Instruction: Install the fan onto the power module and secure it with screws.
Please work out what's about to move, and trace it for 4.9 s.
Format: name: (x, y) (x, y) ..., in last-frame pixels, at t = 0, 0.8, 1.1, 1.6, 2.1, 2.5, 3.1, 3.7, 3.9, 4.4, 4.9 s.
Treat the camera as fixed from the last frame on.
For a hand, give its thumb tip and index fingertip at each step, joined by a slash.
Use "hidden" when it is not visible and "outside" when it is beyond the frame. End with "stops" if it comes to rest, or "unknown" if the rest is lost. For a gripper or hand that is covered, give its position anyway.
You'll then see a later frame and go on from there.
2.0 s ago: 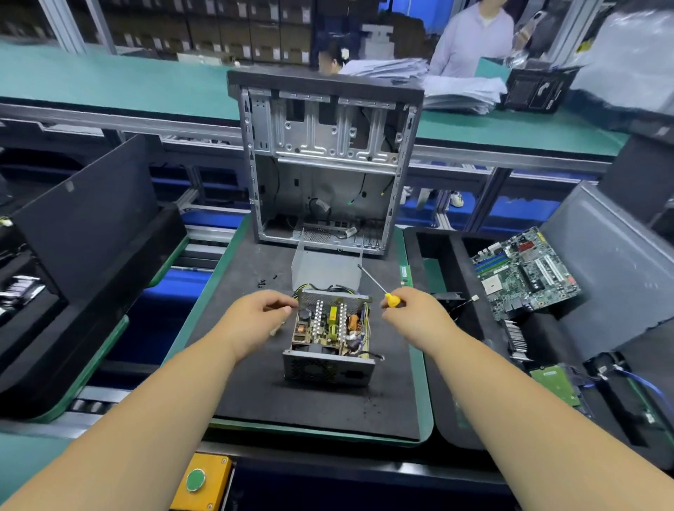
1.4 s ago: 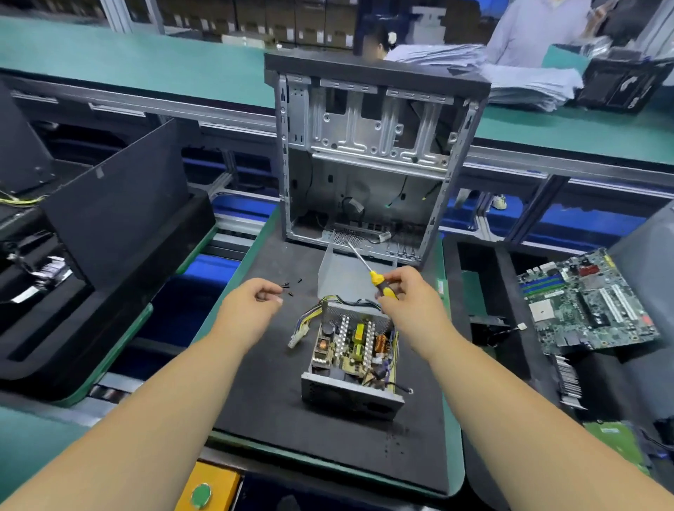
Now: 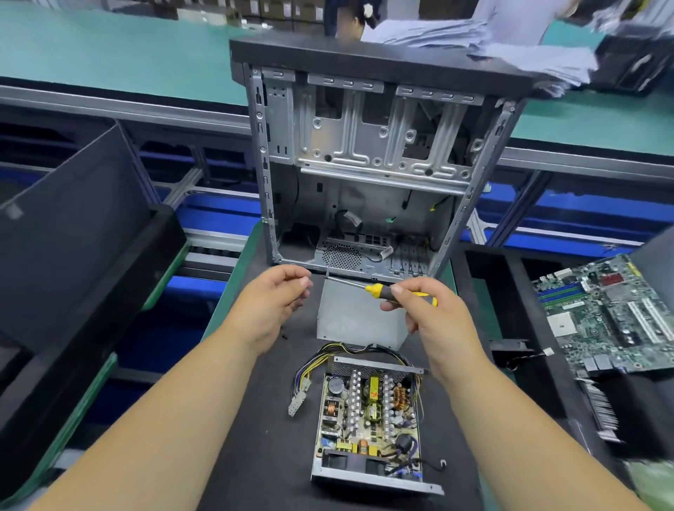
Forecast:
yellow and black screwdriver: (379, 291) (465, 384) (497, 442) (471, 452) (422, 459) (453, 397) (449, 378) (449, 380) (450, 384) (547, 427) (483, 462)
metal power supply module: (372, 424) (372, 424) (372, 424) (371, 425) (367, 408) (378, 432) (382, 418) (383, 420) (383, 420) (382, 412) (384, 413)
small black screw: (311, 275) (375, 351) (410, 414) (413, 389) (357, 417) (403, 332) (405, 314) (409, 323) (407, 324) (457, 425) (425, 481)
left hand: (305, 283)/(309, 276) (368, 352)/(377, 352) (401, 413)/(415, 415) (377, 464)/(376, 419) (355, 482)/(365, 442) (375, 432)/(391, 434) (399, 411)/(411, 405) (394, 412)/(417, 409) (396, 414)/(418, 409) (392, 406)/(414, 405) (397, 408)/(413, 407)
right hand: (396, 285)/(392, 291) (474, 390)/(483, 388) (513, 450)/(504, 448) (467, 474)/(474, 469) (420, 493)/(424, 487) (440, 427)/(447, 439) (436, 405)/(441, 416) (436, 407)/(441, 418) (438, 411)/(443, 422) (572, 429)/(587, 429) (490, 453)/(504, 454)

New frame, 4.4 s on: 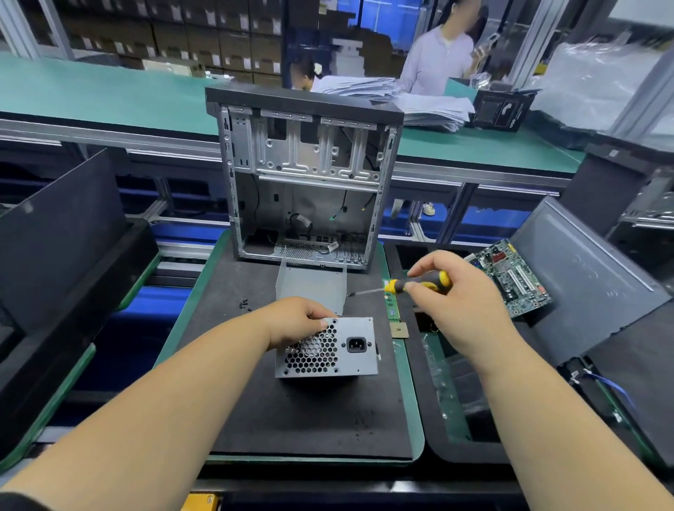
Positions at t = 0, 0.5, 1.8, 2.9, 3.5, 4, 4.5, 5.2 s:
yellow and black screwdriver: (396, 287) (362, 307) (342, 306) (342, 302) (348, 299) (345, 299) (343, 293) (344, 298)
small black screw: (351, 295) (332, 324) stops
right hand: (409, 287)/(412, 280) (366, 302)/(371, 299) (339, 276)/(351, 271) (337, 272)/(354, 272) (348, 262)/(375, 277) (342, 262)/(364, 270) (351, 275)/(357, 268) (344, 263)/(361, 267)

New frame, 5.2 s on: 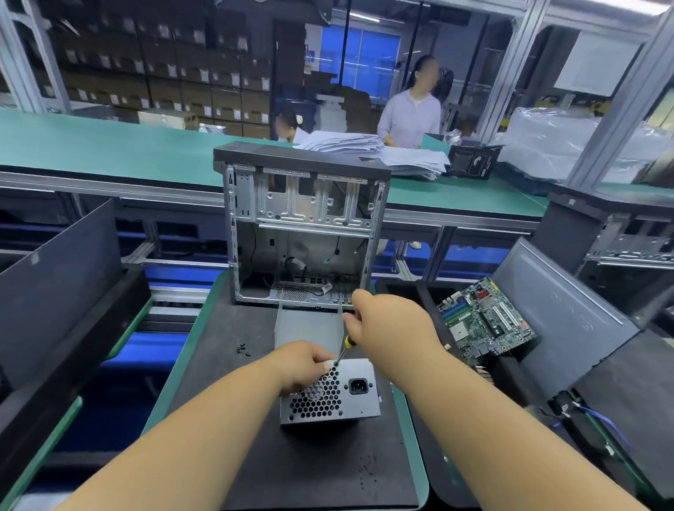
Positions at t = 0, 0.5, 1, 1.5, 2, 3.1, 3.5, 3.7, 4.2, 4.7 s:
yellow and black screwdriver: (349, 341) (348, 338) (348, 340) (348, 338) (368, 323) (371, 303) (304, 287) (292, 282) (286, 288) (285, 268)
metal power supply module: (331, 393) (331, 392) (331, 391) (331, 392) (330, 389) (325, 380) stops
left hand: (333, 360)/(343, 368) (332, 358)/(343, 371) (332, 358)/(343, 366) (330, 359)/(342, 363) (337, 348)/(327, 369) (311, 340)/(312, 335) (229, 336)/(235, 331) (226, 346)/(232, 344) (250, 348)/(249, 348) (242, 301)/(252, 294)
right hand: (347, 308)/(363, 311) (344, 314)/(361, 308) (346, 324)/(355, 322) (359, 317)/(364, 310) (380, 306)/(381, 310) (386, 296)/(385, 301) (316, 281)/(314, 283) (305, 276)/(303, 277) (297, 281)/(295, 282) (304, 264)/(296, 264)

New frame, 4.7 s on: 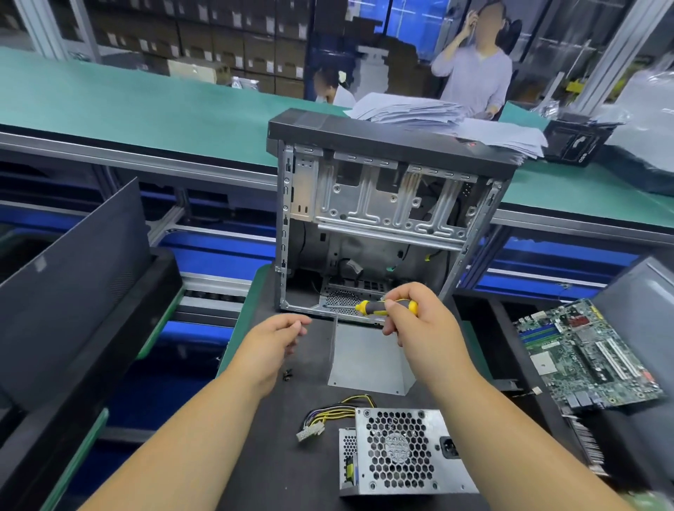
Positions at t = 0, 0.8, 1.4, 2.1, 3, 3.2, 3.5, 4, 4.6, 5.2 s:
yellow and black screwdriver: (365, 308) (364, 307) (408, 314) (556, 411) (509, 412) (507, 412) (509, 415) (521, 445) (506, 474) (495, 470)
small black screw: (309, 319) (310, 307) (347, 319) (454, 423) (447, 444) (446, 443) (448, 445) (481, 503) outside outside
left hand: (296, 328)/(309, 321) (306, 305)/(313, 304) (342, 318)/(348, 318) (452, 426)/(455, 427) (366, 451)/(360, 464) (364, 446)/(360, 464) (362, 445)/(356, 462) (363, 440)/(349, 449) (415, 467)/(453, 478) (448, 494)/(445, 488)
right hand: (392, 302)/(384, 304) (391, 301)/(383, 302) (435, 301)/(433, 308) (573, 367)/(597, 403) (537, 379)/(536, 398) (536, 382)/(534, 398) (538, 382)/(537, 400) (526, 404)/(546, 422) (502, 439)/(520, 450) (509, 442)/(500, 436)

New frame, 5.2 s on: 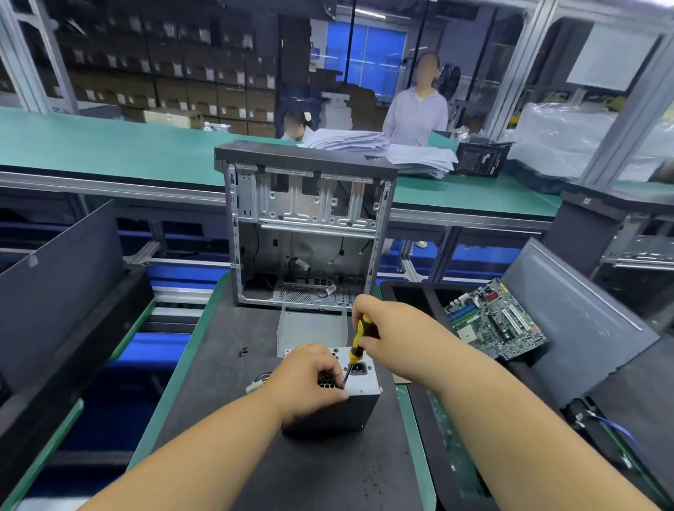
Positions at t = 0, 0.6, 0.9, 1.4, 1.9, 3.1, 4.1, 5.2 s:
yellow and black screwdriver: (357, 350) (351, 361) (358, 360) (358, 362) (354, 357) (355, 366) stops
left hand: (348, 395)/(343, 388) (345, 395)/(342, 388) (346, 396)/(343, 389) (345, 397)/(343, 391) (344, 396)/(342, 389) (298, 362)/(286, 387) (300, 367)/(292, 378) (300, 369)/(292, 379)
right hand: (367, 333)/(358, 327) (348, 326)/(353, 323) (354, 317)/(371, 322) (353, 311)/(378, 337) (356, 332)/(364, 326) (345, 327)/(366, 336) (346, 327)/(362, 338) (342, 338)/(366, 334)

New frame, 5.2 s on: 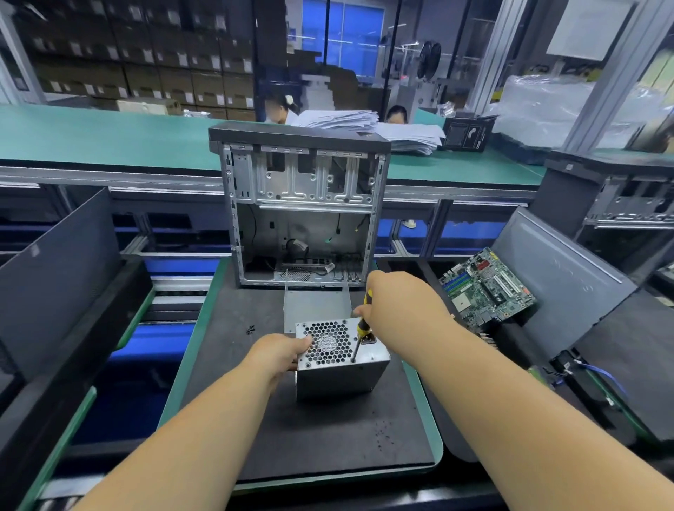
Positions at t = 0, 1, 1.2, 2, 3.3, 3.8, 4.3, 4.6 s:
yellow and black screwdriver: (364, 325) (397, 300) (389, 293) (333, 264) (320, 256) (317, 252) (331, 253) (338, 255)
small black screw: hidden hidden hidden hidden hidden (264, 271) (292, 275) (297, 277)
left hand: (311, 337)/(303, 349) (351, 348)/(339, 317) (352, 349)/(343, 314) (238, 322)/(245, 316) (247, 306)/(241, 312) (257, 280)/(265, 271) (284, 276)/(294, 273) (291, 277)/(300, 274)
right hand: (352, 301)/(375, 295) (419, 291)/(418, 296) (410, 286)/(408, 290) (350, 254)/(349, 259) (335, 247)/(335, 251) (333, 241)/(333, 244) (346, 243)/(348, 244) (355, 245)/(355, 246)

